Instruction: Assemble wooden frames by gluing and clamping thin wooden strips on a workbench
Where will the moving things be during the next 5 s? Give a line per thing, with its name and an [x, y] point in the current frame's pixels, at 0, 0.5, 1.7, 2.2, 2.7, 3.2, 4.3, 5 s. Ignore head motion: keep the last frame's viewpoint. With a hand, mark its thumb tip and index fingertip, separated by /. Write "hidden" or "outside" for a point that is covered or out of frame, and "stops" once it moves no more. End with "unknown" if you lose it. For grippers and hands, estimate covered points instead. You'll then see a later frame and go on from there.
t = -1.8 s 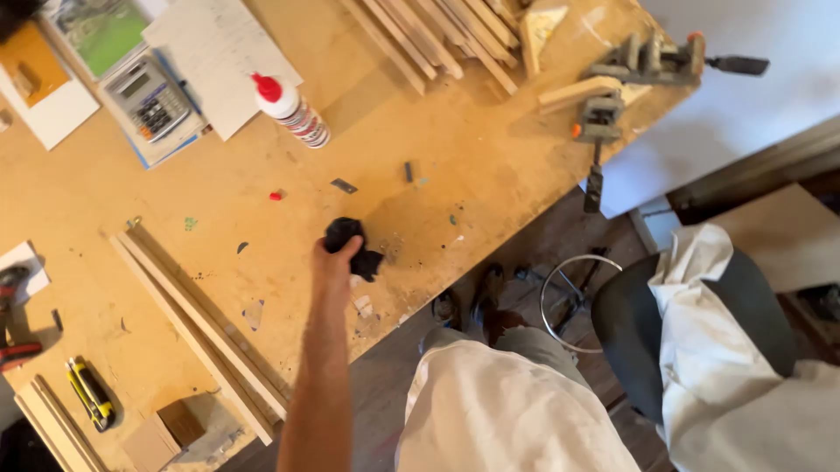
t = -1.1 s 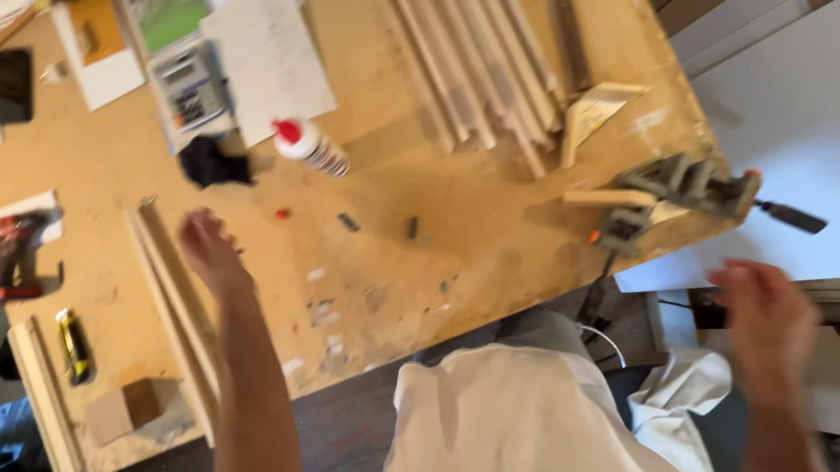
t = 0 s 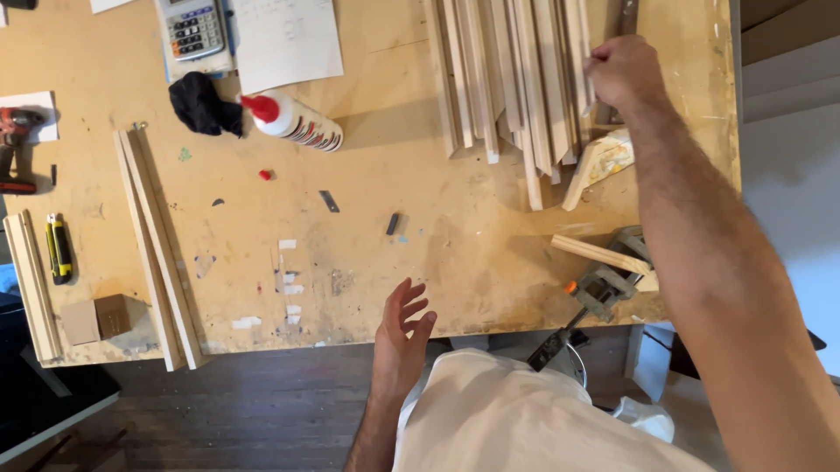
thin mitered wooden strip: [579, 39] [449, 158] [319, 193] [427, 169] [371, 176] [367, 189] [388, 275] [407, 301]
thin mitered wooden strip: hidden hidden [478, 145] [462, 252] [570, 229] [578, 277] [386, 303] [407, 326]
left hand: [430, 312]/[409, 279] [360, 338]/[352, 310] [366, 272]/[358, 240] [420, 281]/[411, 245] [346, 263]/[368, 245] [351, 248]/[372, 231] [348, 337]/[368, 294] [365, 363]/[377, 321]
right hand: [582, 65]/[583, 60] [461, 295]/[467, 271] [417, 308]/[429, 278] [420, 307]/[434, 270] [560, 224]/[570, 208] [614, 165]/[603, 129] [481, 196]/[543, 126] [457, 255]/[493, 220]

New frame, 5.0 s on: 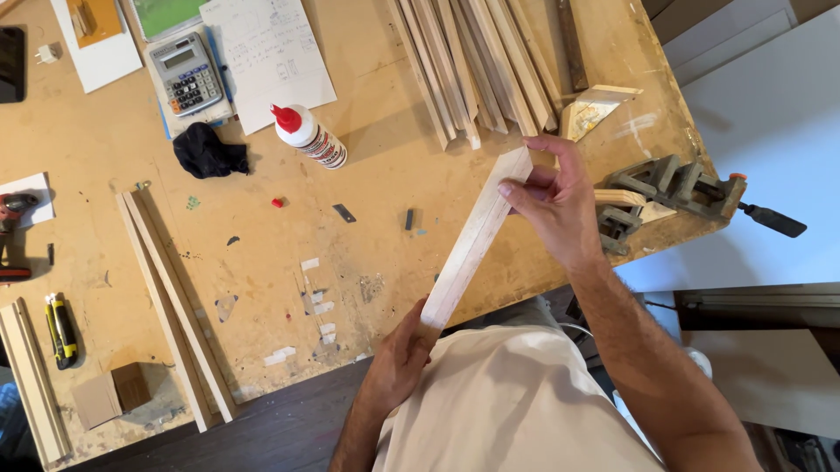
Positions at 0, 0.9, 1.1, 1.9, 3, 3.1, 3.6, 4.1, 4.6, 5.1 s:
thin mitered wooden strip: [459, 256] [462, 243] [477, 238] [468, 243] [390, 161] [377, 161] [397, 166] [391, 140] [431, 203] [439, 287]
thin mitered wooden strip: [474, 262] [474, 253] [490, 246] [482, 253] [410, 171] [414, 161] [432, 171] stops
thin mitered wooden strip: hidden hidden hidden hidden hidden hidden [519, 48] [415, 123] [446, 207] [453, 292]
left hand: [426, 338]/[426, 298] [422, 303]/[414, 261] [426, 277]/[424, 244] [417, 277]/[420, 244] [409, 213]/[403, 206] [401, 218]/[390, 211] [420, 226]/[415, 216] [417, 209]/[411, 194] [415, 308]/[407, 282] [424, 367]/[424, 325]
right hand: [503, 187]/[527, 147] [564, 166]/[600, 131] [589, 184]/[617, 166] [586, 190]/[601, 190] [414, 199]/[418, 180] [423, 189]/[423, 174] [518, 113]/[533, 90] [435, 262]/[439, 240] [478, 166]/[497, 115] [474, 193]/[484, 148]

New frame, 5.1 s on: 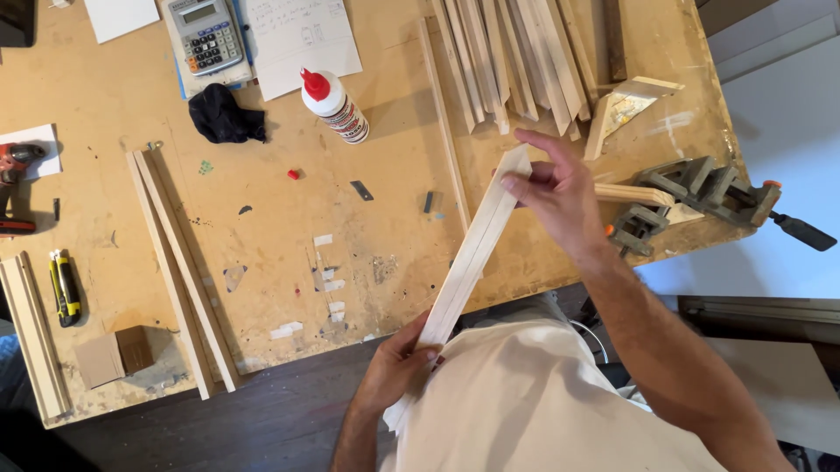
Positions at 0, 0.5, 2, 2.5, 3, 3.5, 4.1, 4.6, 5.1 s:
thin mitered wooden strip: [457, 273] [470, 265] [517, 212] [482, 223] [348, 239] [269, 302] [262, 286] stops
thin mitered wooden strip: [471, 279] [482, 274] [526, 222] [492, 231] [363, 240] [281, 297] [271, 281] stops
thin mitered wooden strip: hidden hidden hidden hidden hidden hidden hidden [492, 66] [403, 203]
thin mitered wooden strip: hidden hidden hidden hidden hidden hidden hidden [499, 42] [405, 165]
left hand: [433, 352]/[435, 310] [436, 339]/[443, 304] [447, 287]/[455, 259] [431, 302]/[437, 275] [365, 364]/[365, 350] [319, 364]/[321, 361] [294, 360]/[299, 362] [272, 311]/[262, 304] [440, 239]/[433, 213]
right hand: [505, 179]/[519, 132] [527, 175]/[541, 138] unknown

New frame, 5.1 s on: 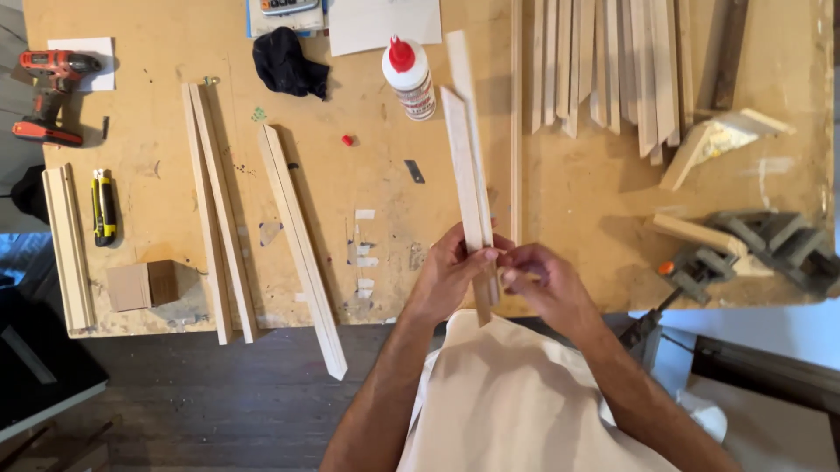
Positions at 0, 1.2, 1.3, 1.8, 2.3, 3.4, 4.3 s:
thin mitered wooden strip: [466, 203] [486, 325] [506, 337] [508, 318] [498, 345] [379, 307] [379, 311]
thin mitered wooden strip: [476, 164] [584, 223] [550, 259] [519, 293] [511, 318] [382, 281] [384, 291]
left hand: [501, 253]/[497, 222] [470, 321]/[487, 314] [492, 335]/[514, 325] [459, 327]/[405, 284] [438, 294]/[397, 256] [275, 277]/[236, 273] [277, 273]/[245, 259]
right hand: [506, 275]/[510, 261] [588, 258]/[592, 203] [550, 287]/[551, 219] [528, 342]/[520, 294] [519, 338]/[505, 307] [529, 340]/[513, 304] [523, 361]/[509, 324]

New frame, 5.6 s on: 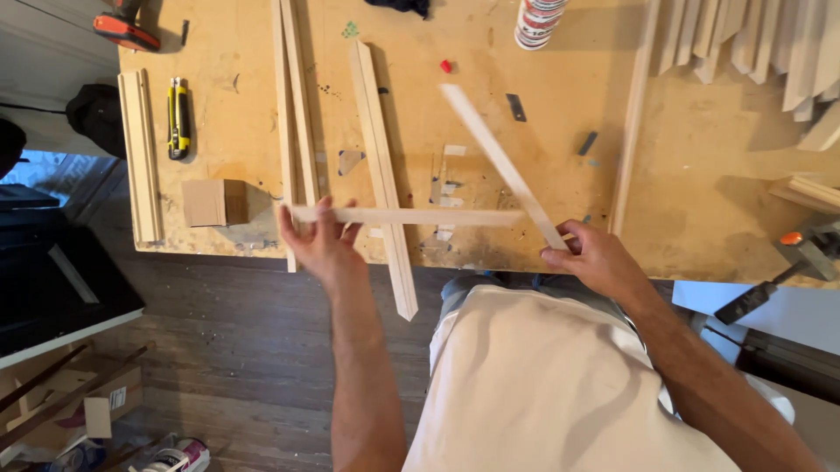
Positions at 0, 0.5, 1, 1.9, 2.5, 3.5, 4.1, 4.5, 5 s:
thin mitered wooden strip: [379, 180] [379, 180] [375, 182] [571, 230] [632, 261] [636, 286] [634, 290] stops
thin mitered wooden strip: [400, 216] [501, 197] [639, 198] [684, 230] [649, 267] [643, 295] [640, 299] stops
thin mitered wooden strip: [507, 170] [520, 183] stops
left hand: [321, 208]/[278, 210] [408, 218]/[397, 220] [394, 228]/[380, 220] [552, 301]/[544, 288] [600, 318]/[590, 276] [607, 319]/[611, 274] [631, 339]/[612, 270] [617, 342]/[603, 279] [615, 353]/[605, 290]
right hand: [540, 259]/[548, 240] [522, 212]/[530, 206] [624, 202]/[631, 174] [670, 290]/[637, 209] [641, 256]/[628, 239] [664, 266]/[658, 236] [665, 265]/[658, 233] [684, 289]/[651, 238] [690, 307]/[661, 253]

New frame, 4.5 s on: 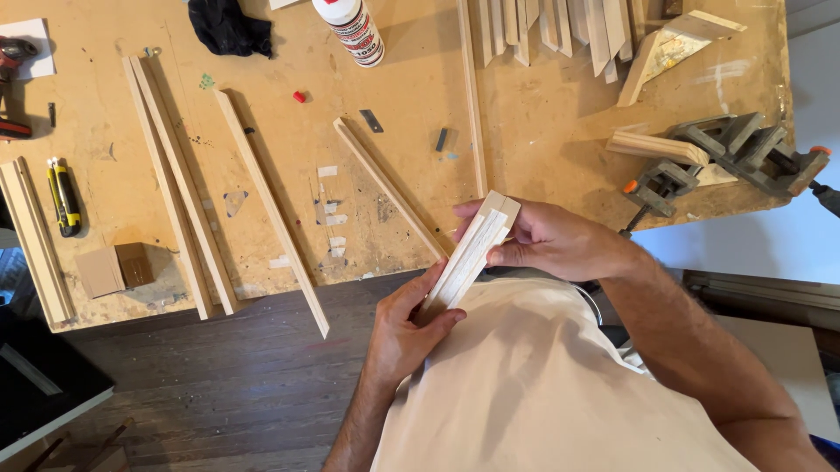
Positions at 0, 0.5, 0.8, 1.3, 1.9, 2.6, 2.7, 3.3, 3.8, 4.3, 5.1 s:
white glue bottle with red nozzle: [350, 29] [350, 29] [350, 29] [350, 29] [350, 29] [350, 29] [350, 29] [350, 29] [350, 29] [407, 11] [502, 105]
thin mitered wooden strip: [453, 266] [452, 269] [419, 256] [413, 275] [414, 286] [427, 267] [420, 256] [428, 260] [347, 283] [250, 292] [269, 281]
thin mitered wooden strip: [467, 273] [467, 276] [427, 272] [431, 278] [431, 288] [435, 261] [422, 273] [430, 279] [355, 305] [267, 316] [277, 305]
left hand: [463, 315]/[441, 262] [462, 326]/[446, 271] [462, 266]/[421, 244] [451, 295]/[444, 301] [445, 310]/[455, 301] [446, 280]/[426, 273] [431, 280]/[416, 263] [470, 268]/[445, 239] [406, 262]/[379, 240] [320, 265]/[298, 251] [347, 247]/[329, 226]
right hand: [489, 256]/[458, 217] [493, 271]/[464, 229] [452, 253]/[449, 216] [438, 235]/[437, 210] [442, 236]/[446, 222] [447, 229]/[446, 202] [447, 232]/[447, 196] [469, 258]/[475, 190] [392, 218]/[376, 174] [400, 40]/[387, 5] [547, 125]/[527, 5]

